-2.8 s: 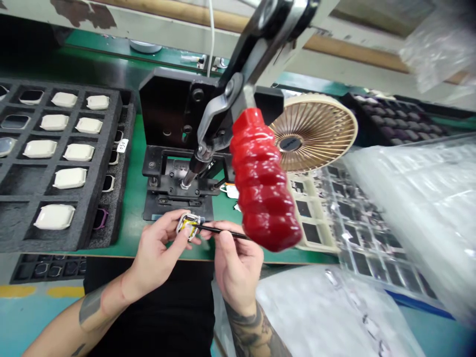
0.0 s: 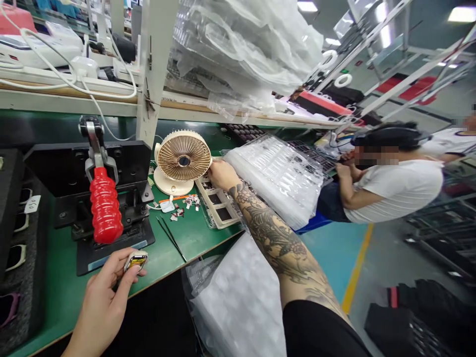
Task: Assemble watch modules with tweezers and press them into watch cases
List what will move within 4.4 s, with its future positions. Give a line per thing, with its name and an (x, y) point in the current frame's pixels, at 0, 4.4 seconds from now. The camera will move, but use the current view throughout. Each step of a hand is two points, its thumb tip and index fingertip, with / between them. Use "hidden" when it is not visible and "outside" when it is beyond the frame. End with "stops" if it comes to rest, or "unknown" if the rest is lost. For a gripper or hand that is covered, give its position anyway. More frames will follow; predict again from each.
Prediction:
watch module with yellow-taped battery: (136, 261) (99, 283)
nearly empty clear plastic tray: (242, 302) (263, 330)
left hand: (137, 265)/(136, 253) (221, 298)/(216, 286)
right hand: (209, 170)/(206, 170) (319, 318)/(322, 322)

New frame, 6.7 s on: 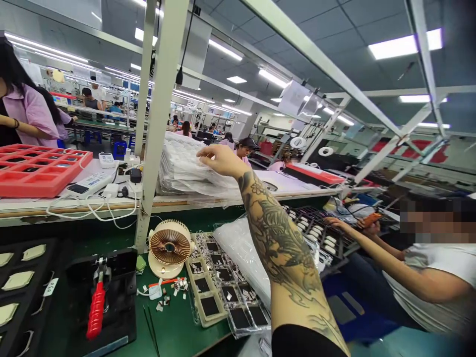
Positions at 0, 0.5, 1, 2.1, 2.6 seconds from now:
clear plastic tray of white watch covers: (190, 151) (186, 167) hidden (198, 146) (199, 161)
right hand: (201, 159)/(197, 159) (190, 172)/(201, 166) unknown

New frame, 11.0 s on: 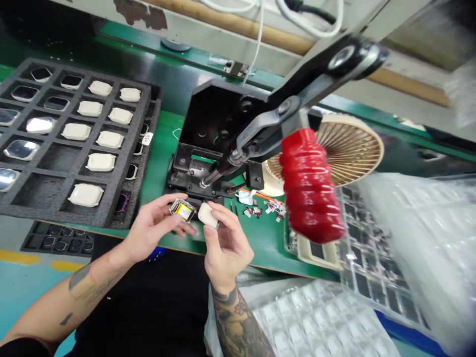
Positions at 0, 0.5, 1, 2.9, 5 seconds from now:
watch module with yellow-taped battery: (183, 210) (184, 215) (184, 218) (165, 210) (43, 155)
white watch back cover: (208, 215) (193, 216) (186, 221) (159, 212) (43, 153)
left hand: (186, 214)/(186, 197) (186, 223)/(189, 201) (179, 220)/(184, 204) (165, 219)/(168, 204) outside/(11, 154)
right hand: (205, 222)/(210, 212) (194, 226)/(193, 212) (192, 222)/(192, 212) (203, 216)/(193, 200) unknown

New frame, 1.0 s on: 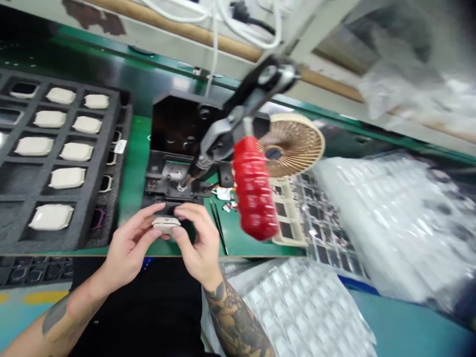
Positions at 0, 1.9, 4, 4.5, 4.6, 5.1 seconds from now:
watch module with yellow-taped battery: (167, 223) (146, 218) outside hidden hidden hidden
black tweezers: (219, 226) (219, 226) (219, 226) (225, 234) (232, 241) (250, 233)
white watch back cover: (167, 227) (140, 221) outside hidden hidden hidden
watch module with yellow-taped battery: outside outside outside (81, 220) (103, 222) (193, 228)
left hand: (161, 226)/(165, 209) (147, 227)/(148, 212) outside unknown
right hand: (174, 226)/(172, 217) (183, 219)/(171, 205) unknown

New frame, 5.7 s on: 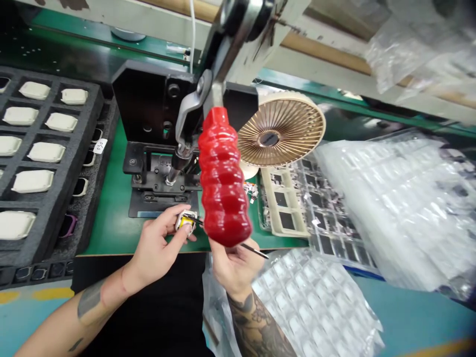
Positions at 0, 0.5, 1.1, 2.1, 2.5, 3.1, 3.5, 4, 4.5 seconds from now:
black tweezers: (227, 238) (254, 240) outside (224, 220) stops
watch module with yellow-taped battery: (186, 222) (181, 219) (181, 224) (188, 228) (192, 233) (190, 233) (185, 232) (181, 231) (177, 231)
left hand: (191, 226)/(191, 208) (189, 222)/(187, 203) (185, 225)/(180, 203) (189, 232)/(185, 223) (195, 236)/(196, 234) (193, 233)/(192, 240) (191, 234)/(189, 240) unknown
right hand: (209, 227)/(206, 223) (223, 231)/(222, 223) (470, 228)/(454, 228) (286, 177)/(278, 173) (252, 204)/(253, 201) (188, 247)/(192, 225) (189, 242)/(186, 226) (301, 276)/(298, 265) (319, 292)/(323, 278)

